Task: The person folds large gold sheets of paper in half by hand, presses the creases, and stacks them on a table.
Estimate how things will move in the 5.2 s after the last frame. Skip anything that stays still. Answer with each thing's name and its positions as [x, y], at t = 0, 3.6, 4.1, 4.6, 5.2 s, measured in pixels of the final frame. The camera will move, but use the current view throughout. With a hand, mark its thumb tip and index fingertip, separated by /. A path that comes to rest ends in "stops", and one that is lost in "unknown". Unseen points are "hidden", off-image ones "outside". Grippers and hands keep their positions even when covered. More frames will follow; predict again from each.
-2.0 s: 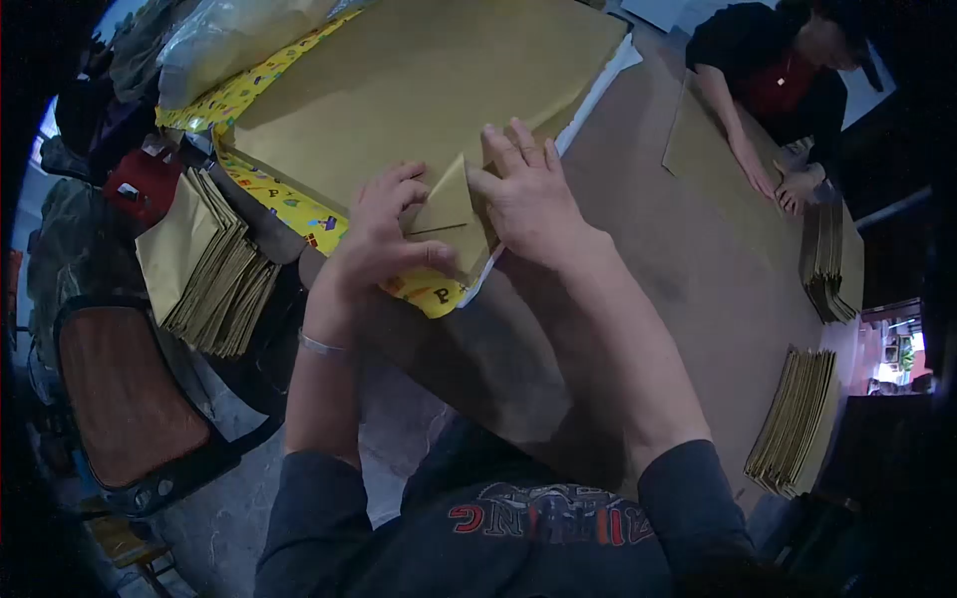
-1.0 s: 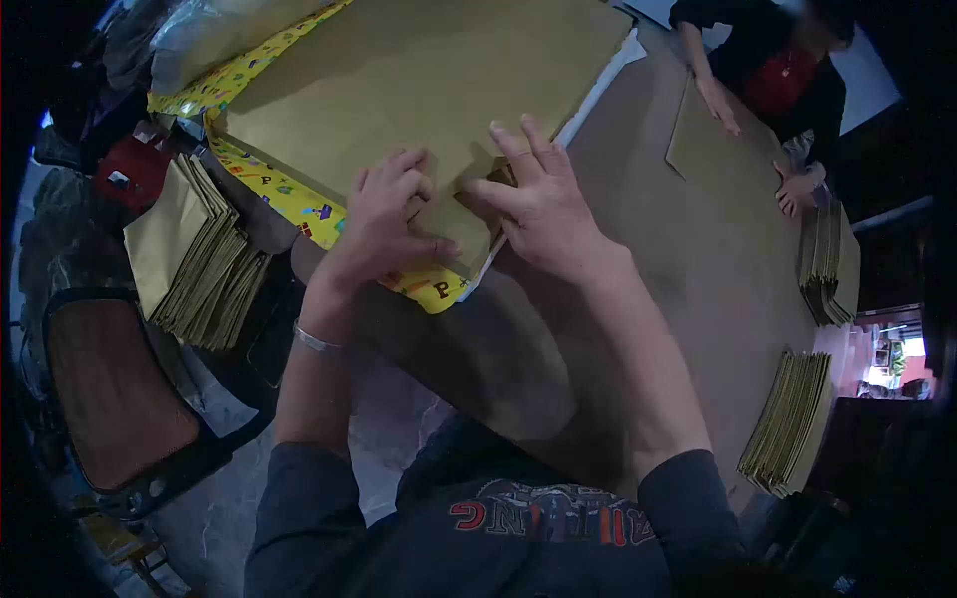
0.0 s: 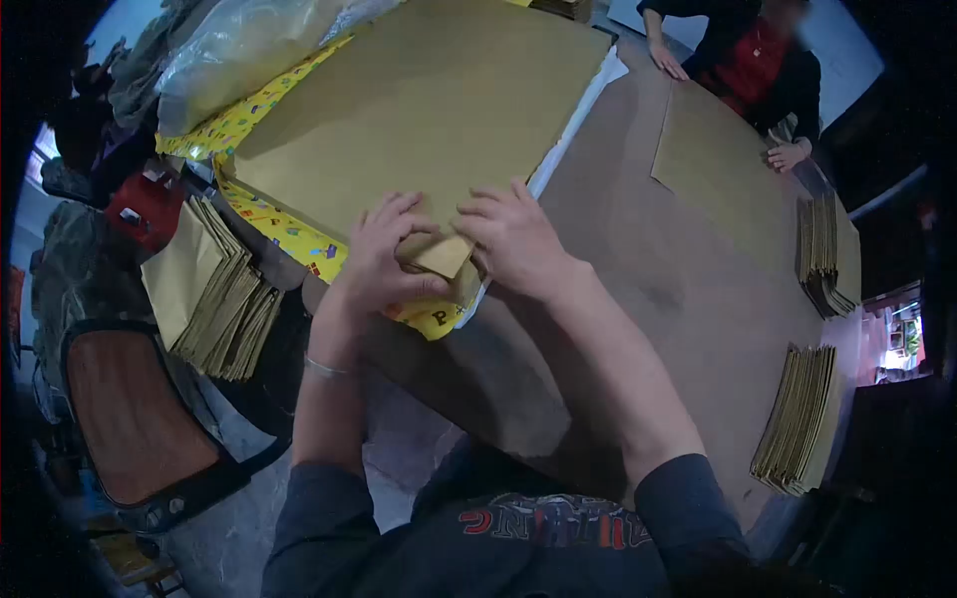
large gold paper sheet: [422, 120] [733, 307] [712, 287] [710, 294] [775, 305]
left hand: [436, 286]/[433, 226] [664, 197]/[658, 195] [622, 177]/[611, 178] [610, 182]/[605, 172] [641, 131]/[638, 127]

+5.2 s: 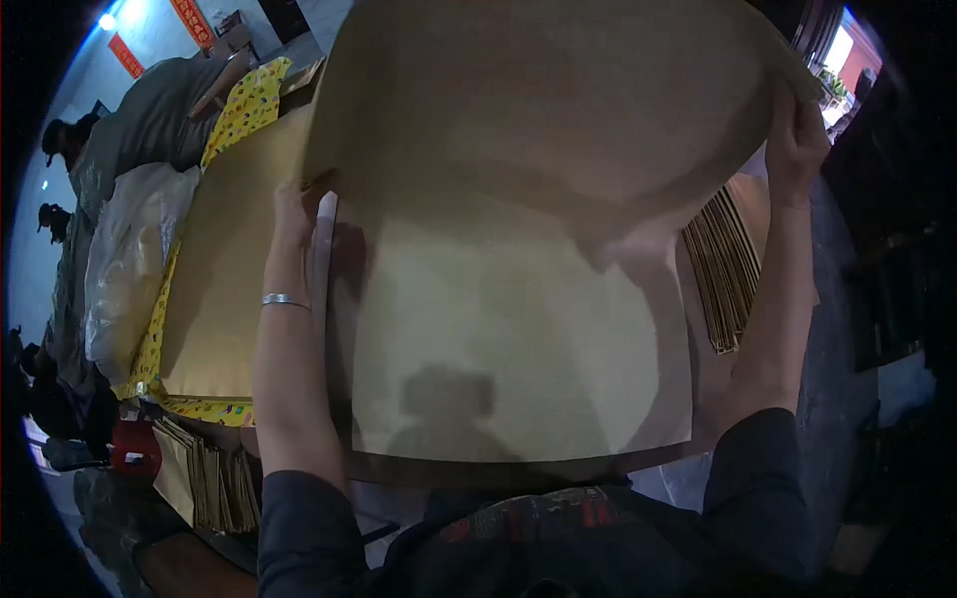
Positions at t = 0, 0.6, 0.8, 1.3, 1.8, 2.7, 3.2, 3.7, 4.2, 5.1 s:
large gold paper sheet: [523, 209] [535, 328] [538, 338] [539, 345] [546, 353] [547, 354] [511, 356] [491, 365] stops
left hand: [331, 182]/[334, 178] [316, 285]/[339, 272] [320, 316]/[365, 311] [341, 330]/[338, 315] [353, 337]/[352, 322] [349, 344]/[349, 330] [349, 345]/[341, 323] [348, 336]/[343, 320] stops
right hand: [777, 89]/[781, 71] [724, 364]/[736, 347] [696, 393]/[703, 373] [691, 399]/[690, 377] [687, 387]/[688, 366] [683, 395]/[682, 379] [681, 392]/[681, 376] stops

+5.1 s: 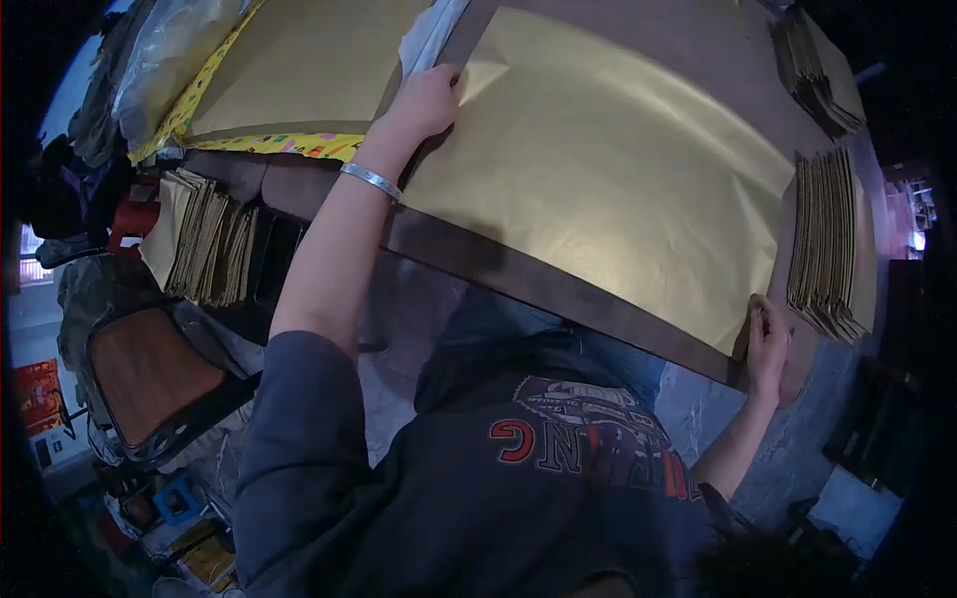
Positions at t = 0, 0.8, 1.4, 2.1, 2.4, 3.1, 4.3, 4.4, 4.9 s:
large gold paper sheet: [610, 172] [634, 182] [644, 191] [649, 195] [649, 195] [605, 169] [623, 161] stops
left hand: [452, 88]/[457, 76] [459, 89]/[455, 75] [444, 93]/[447, 73] [446, 92]/[447, 75] [441, 94]/[444, 79] [448, 89]/[451, 81] [555, 268]/[579, 230] stops
right hand: [758, 313]/[759, 299] [757, 313]/[761, 299] [758, 314]/[761, 303] [757, 318]/[762, 306] [759, 318]/[766, 305] [676, 318]/[685, 296] [634, 199]/[648, 158] [651, 168]/[666, 132] [747, 145]/[767, 138]

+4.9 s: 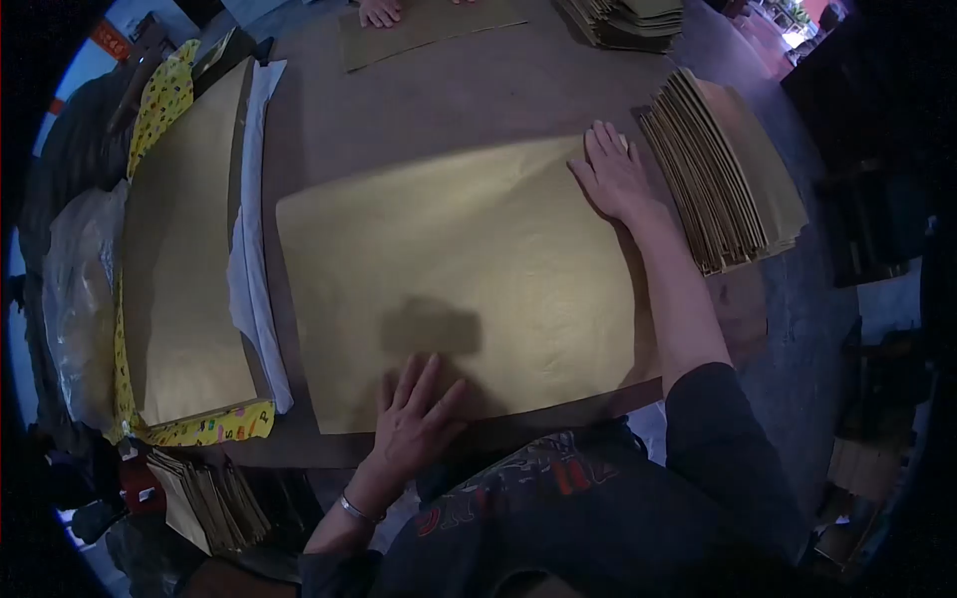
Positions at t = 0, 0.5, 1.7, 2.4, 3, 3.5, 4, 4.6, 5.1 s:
large gold paper sheet: [464, 284] [467, 281] [482, 282] [473, 276] [488, 289] [534, 272] [537, 245] [527, 303] [522, 347]
left hand: [460, 422]/[461, 383] [553, 228]/[546, 186] [325, 215]/[312, 190] [557, 193]/[548, 152] [345, 189]/[322, 162] [486, 159]/[473, 137] [544, 118]/[526, 118] [248, 311]/[250, 291] [404, 419]/[412, 402]
right hand: [571, 160]/[590, 128] [576, 160]/[593, 127] [397, 202]/[402, 163] [582, 158]/[598, 127] unknown

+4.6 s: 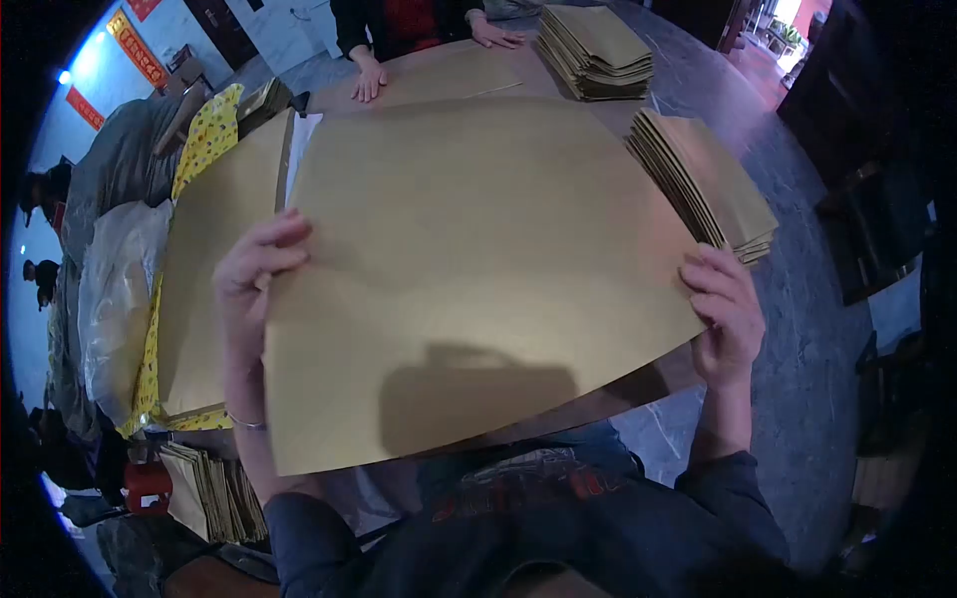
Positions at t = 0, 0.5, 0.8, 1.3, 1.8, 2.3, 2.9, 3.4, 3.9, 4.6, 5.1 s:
large gold paper sheet: [478, 262] [507, 342] [514, 344] [501, 363] [479, 272] [475, 270] [486, 262] [483, 263] [486, 264] [488, 264] [471, 272]
left hand: [301, 273]/[304, 260] [409, 415]/[418, 399] [408, 415]/[410, 396] [396, 407]/[404, 394] [385, 351]/[375, 333] [376, 240]/[364, 218] [384, 227]/[376, 225] stops
right hand: [694, 300]/[697, 300] [658, 413]/[651, 395] [643, 378]/[647, 323] [611, 350]/[603, 337] [597, 275]/[604, 280] [596, 271]/[604, 282] [597, 270]/[605, 277] [598, 270]/[605, 274] [595, 273]/[603, 271] [598, 262]/[611, 253] [483, 236]/[489, 202]

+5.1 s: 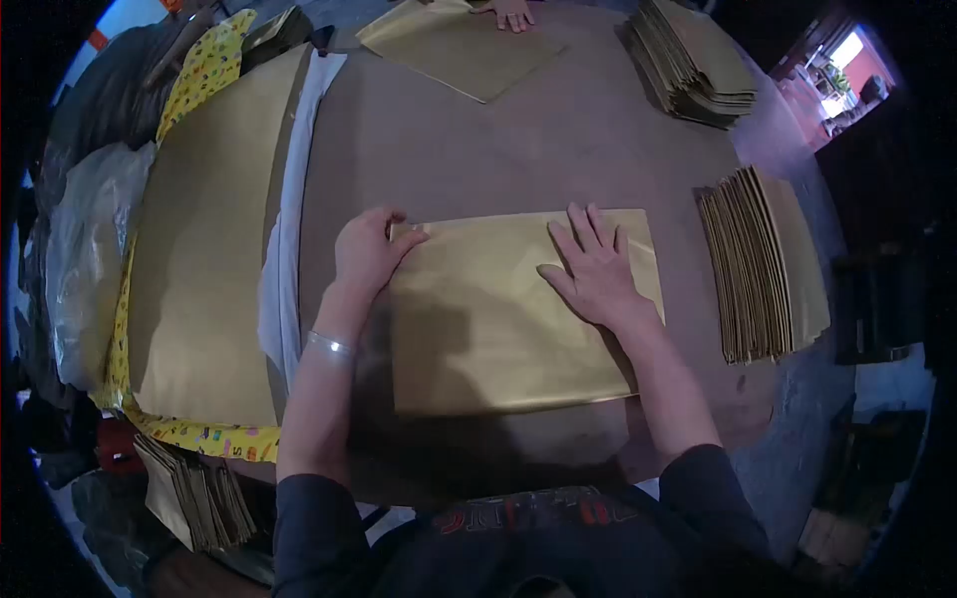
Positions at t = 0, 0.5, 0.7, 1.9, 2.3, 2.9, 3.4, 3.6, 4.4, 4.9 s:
large gold paper sheet: [523, 311] [512, 309] [513, 307] [520, 306] [518, 307] [521, 310] [514, 309] [526, 317] [556, 310] [547, 322]
left hand: [418, 234]/[399, 219] [396, 249]/[380, 231] [393, 248]/[381, 234] [397, 248]/[392, 230] [398, 247]/[391, 228] [431, 280]/[418, 248] [461, 313]/[445, 261] [464, 314]/[449, 262] [527, 359]/[537, 312] [593, 395]/[597, 348]
right hand: [545, 268]/[557, 223] [543, 269]/[557, 223] [544, 271]/[556, 223] [549, 272]/[561, 224] [549, 271]/[561, 224] [552, 271]/[561, 223] [547, 271]/[559, 223] [488, 296]/[495, 243] unknown

